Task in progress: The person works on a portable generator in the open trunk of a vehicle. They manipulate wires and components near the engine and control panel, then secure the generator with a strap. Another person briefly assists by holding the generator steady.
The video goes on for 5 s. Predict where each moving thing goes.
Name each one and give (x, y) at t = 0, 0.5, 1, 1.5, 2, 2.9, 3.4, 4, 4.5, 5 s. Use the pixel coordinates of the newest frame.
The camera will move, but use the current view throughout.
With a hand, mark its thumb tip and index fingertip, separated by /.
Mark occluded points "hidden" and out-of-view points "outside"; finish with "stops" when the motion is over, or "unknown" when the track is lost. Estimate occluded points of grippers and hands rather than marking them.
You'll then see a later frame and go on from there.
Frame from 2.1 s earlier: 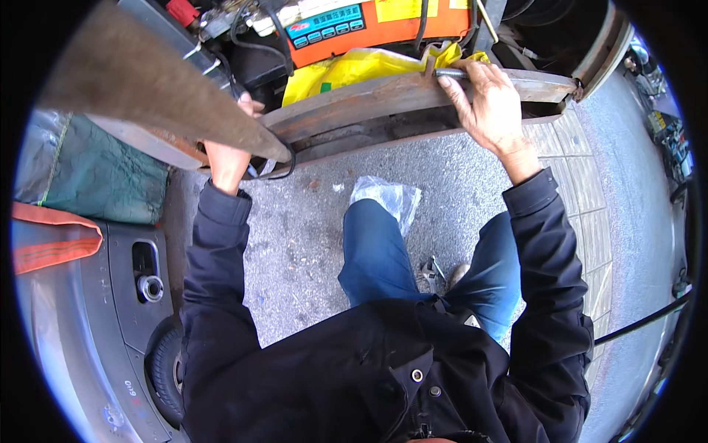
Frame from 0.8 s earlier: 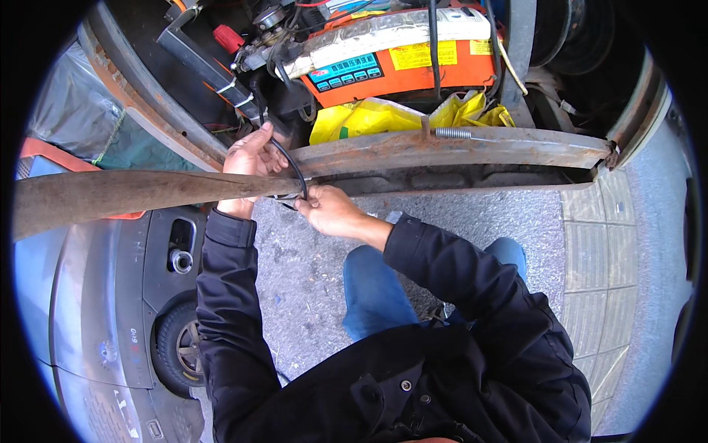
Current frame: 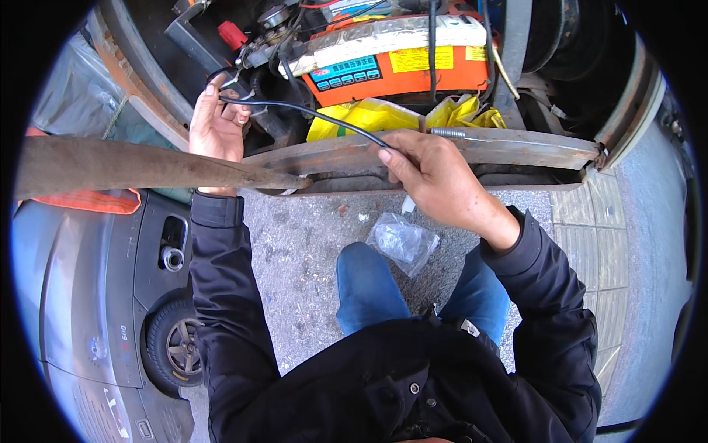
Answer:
black power cable: (312, 112) (337, 94) (332, 113) (310, 108) (395, 118) (385, 115) (379, 108) (292, 148) stops
orange portable machine (generator / pressure cleaner): (387, 64) (387, 64) (387, 64) (387, 64) (387, 64) (382, 53) (382, 52) (383, 50) (374, 44) (382, 41)
left hand: (208, 89)/(226, 77) (257, 113)/(269, 122) (244, 214)/(245, 202) (392, 74)/(385, 77) (354, 82)/(337, 81) (315, 60)/(304, 65) (311, 49)/(301, 44) (306, 46)/(293, 40) (295, 31)/(287, 29) (304, 35)/(291, 30)
right hand: (384, 158)/(380, 156) (434, 96)/(426, 84) (425, 97)/(418, 89) (446, 79)/(440, 73) (441, 103)/(441, 102) (419, 81)/(421, 81) (455, 91)/(448, 89) (400, 140)/(404, 120) (460, 74)/(463, 61) (465, 66)/(459, 15)

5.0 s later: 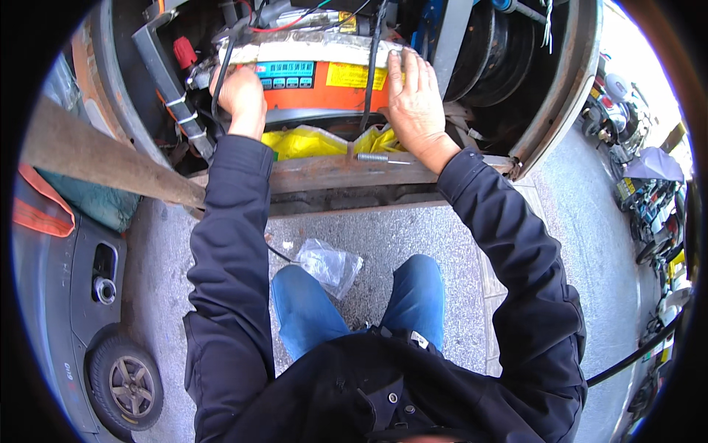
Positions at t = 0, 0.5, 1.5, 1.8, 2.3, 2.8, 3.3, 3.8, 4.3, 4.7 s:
orange portable machine (generator / pressure cleaner): (321, 73) (317, 68) (323, 77) (323, 89) (317, 87) (379, 111) (370, 105) (336, 67) (326, 61) (315, 44)
left hand: (249, 61)/(239, 55) (241, 59)/(234, 52) (251, 71)/(233, 80) (294, 98)/(275, 107) (292, 73)/(292, 76) (293, 52)/(292, 64) (297, 53)/(290, 59) (306, 53)/(304, 70) (305, 57)/(305, 71) (325, 55)/(317, 69)
right hand: (390, 97)/(392, 52) (378, 97)/(378, 57) (382, 82)/(369, 50) (382, 84)/(375, 48) (380, 87)/(376, 41) (416, 107)/(417, 75) (400, 94)/(403, 71) (409, 88)/(397, 54) (403, 100)/(396, 58) (449, 126)/(452, 110)

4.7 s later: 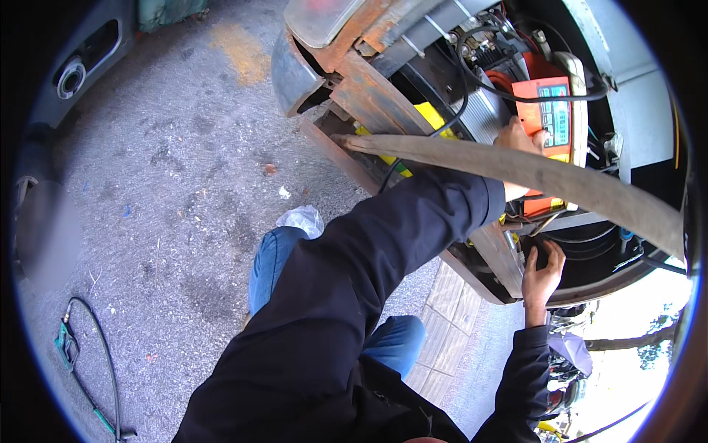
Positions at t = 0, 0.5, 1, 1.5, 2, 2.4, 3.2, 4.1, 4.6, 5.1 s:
orange portable machine (generator / pressure cleaner): (548, 127) (558, 143) (532, 173) (496, 70) (507, 76) (515, 80) (520, 132) (512, 161) (508, 176) (536, 157)
small metal spring: (518, 246) (535, 244) (534, 254) (538, 292) (464, 306) (439, 300) (545, 287) hidden hidden hidden
left hand: (542, 139)/(521, 133) (545, 143)/(525, 135) (531, 141)/(506, 129) (521, 106)/(510, 107) (529, 95)/(516, 99) (521, 94)/(506, 95) (527, 112)/(507, 116) (547, 116)/(538, 112) (547, 119)/(538, 119) (542, 119)/(531, 115)
right hand: (535, 251)/(544, 244) (532, 245)/(538, 238) (524, 255)/(522, 248) (519, 281)/(525, 276) (454, 311)/(459, 305) (435, 305)/(441, 300) (528, 295)/(534, 291) (526, 243)/(523, 229) (502, 217)/(508, 230) (486, 200)/(508, 195)

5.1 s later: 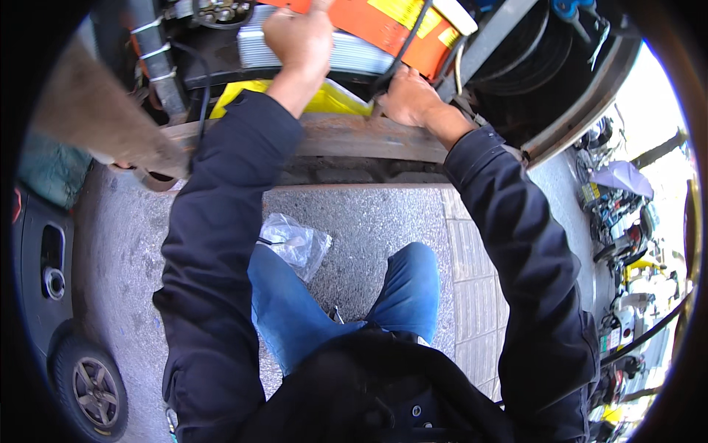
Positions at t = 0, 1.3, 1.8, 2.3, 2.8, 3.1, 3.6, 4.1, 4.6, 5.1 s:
orange portable machine (generator / pressure cleaner): (365, 20) outside outside outside outside (394, 39) (383, 18) (352, 9) (346, 6) (343, 17)
left hand: outside outside outside/(350, 2) outside outside/(374, 3) (344, 2)/(339, 9) outside outside/(307, 17) outside/(301, 10) outside/(304, 10)
right hand: (375, 100)/(403, 74) (410, 100)/(420, 92) (420, 100)/(426, 91) (421, 95)/(422, 79) (439, 102)/(430, 83) (408, 100)/(412, 82) (411, 107)/(412, 81) (393, 106)/(397, 98) (408, 86)/(409, 91) (404, 84)/(415, 87)

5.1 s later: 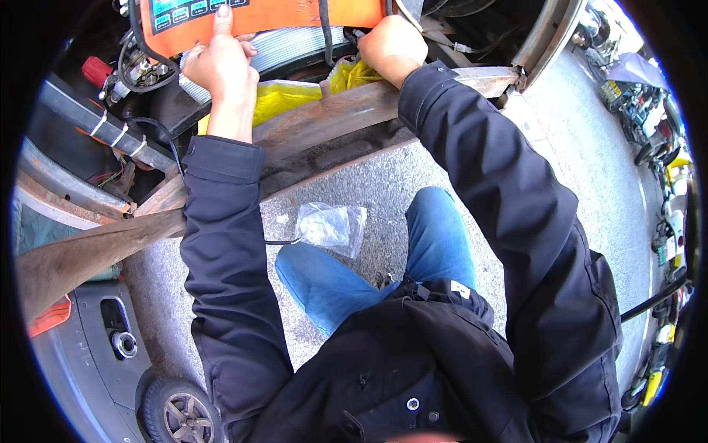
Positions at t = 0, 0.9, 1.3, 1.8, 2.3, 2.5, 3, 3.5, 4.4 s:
orange portable machine (generator / pressure cleaner): (263, 11) (269, 16) (271, 17) (279, 30) (291, 46) (293, 41) (294, 49) (284, 40) (267, 25)
left hand: (225, 12)/(224, 26) (224, 9)/(223, 21) (226, 8)/(221, 20) (223, 7)/(210, 21) (228, 2)/(218, 18) (225, 6)/(224, 20) (229, 3)/(230, 16) (218, 13)/(225, 24) (221, 20)/(224, 32)
right hand: (364, 40)/(378, 38) (354, 44)/(367, 44) (361, 45)/(374, 46) (374, 38)/(384, 44) (374, 40)/(368, 54) (376, 44)/(371, 53) (368, 50)/(368, 53) (365, 43)/(366, 49) (359, 44)/(366, 41)

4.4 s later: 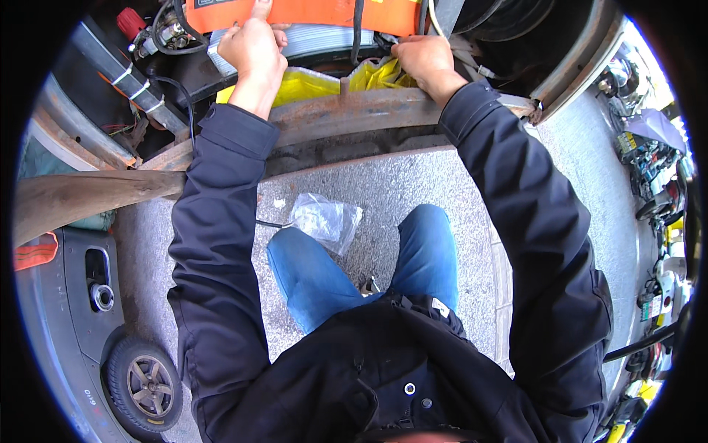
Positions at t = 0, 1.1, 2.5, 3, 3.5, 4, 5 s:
orange portable machine (generator / pressure cleaner): (304, 13) (289, 2) outside (302, 6) (303, 12) outside outside
left hand: outside/(262, 11) (243, 12)/(254, 25) outside/(263, 13) (263, 1)/(262, 13) (259, 1)/(258, 12) (259, 2)/(259, 12) (257, 2)/(257, 17)
right hand: (389, 49)/(396, 47) (363, 57)/(373, 59) (389, 56)/(388, 52) (392, 52)/(393, 51) (391, 53)/(390, 52) stops

